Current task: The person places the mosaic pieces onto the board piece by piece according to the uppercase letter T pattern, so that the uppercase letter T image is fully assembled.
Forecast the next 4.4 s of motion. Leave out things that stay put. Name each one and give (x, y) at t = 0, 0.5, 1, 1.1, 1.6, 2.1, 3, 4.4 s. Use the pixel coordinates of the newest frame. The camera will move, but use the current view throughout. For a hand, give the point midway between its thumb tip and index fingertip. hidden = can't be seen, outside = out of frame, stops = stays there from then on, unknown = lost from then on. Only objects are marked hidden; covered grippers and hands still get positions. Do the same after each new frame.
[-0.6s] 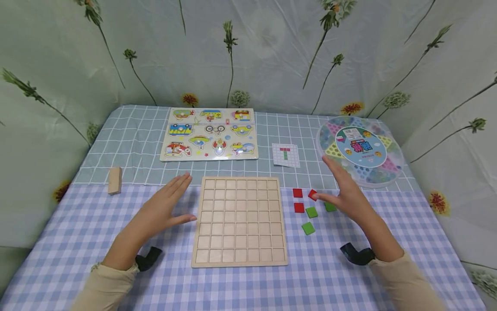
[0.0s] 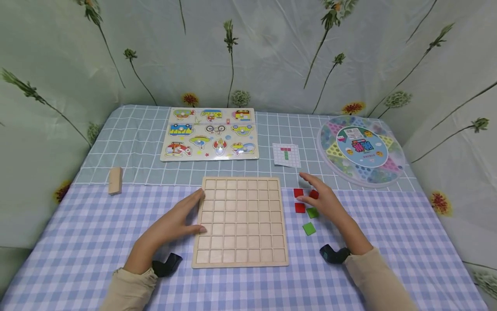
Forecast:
red square mosaic tile: (298, 193) (298, 193) (299, 190) (297, 187) (266, 181) (233, 189) (230, 194) (230, 194)
right hand: (297, 187) (296, 192) (295, 192) (294, 189) (263, 183) (230, 191) (230, 192) (296, 208)

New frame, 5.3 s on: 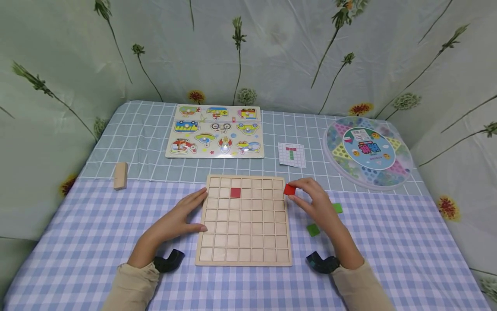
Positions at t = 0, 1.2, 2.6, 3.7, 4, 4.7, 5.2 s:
red square mosaic tile: (290, 189) (246, 192) stops
red square mosaic tile: (320, 197) (320, 197) (320, 197) (310, 189) (291, 177) (259, 189) (257, 193)
right hand: (287, 193) (243, 194) (315, 195) (309, 190) (289, 179) (255, 190) (253, 195)

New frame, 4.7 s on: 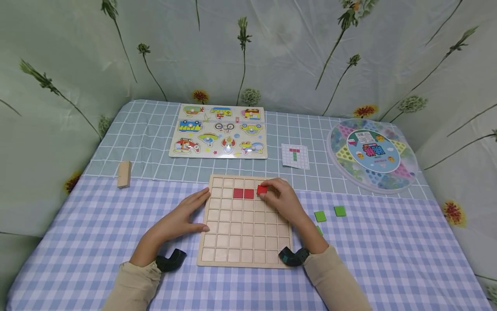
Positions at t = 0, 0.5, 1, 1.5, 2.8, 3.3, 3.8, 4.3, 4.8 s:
green square mosaic tile: (320, 216) (320, 216) (320, 216) (320, 216) (310, 202) (273, 193) (251, 201) (250, 205) (248, 204)
right hand: (258, 191) (256, 196) (276, 190) (313, 204) (307, 205) (270, 196) (247, 203) (245, 207) (248, 205)

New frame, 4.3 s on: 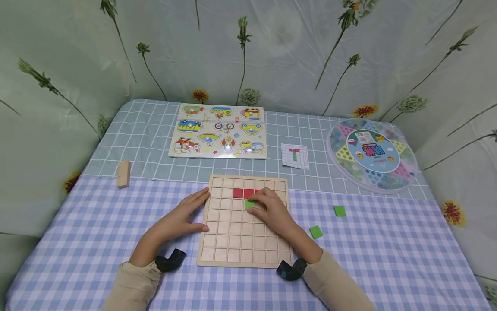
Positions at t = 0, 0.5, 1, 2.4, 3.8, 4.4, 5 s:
green square mosaic tile: (315, 232) (315, 232) hidden (314, 231) (250, 216) stops
right hand: (245, 207) (248, 205) (289, 204) (312, 234) (247, 219) (245, 219) (301, 206)

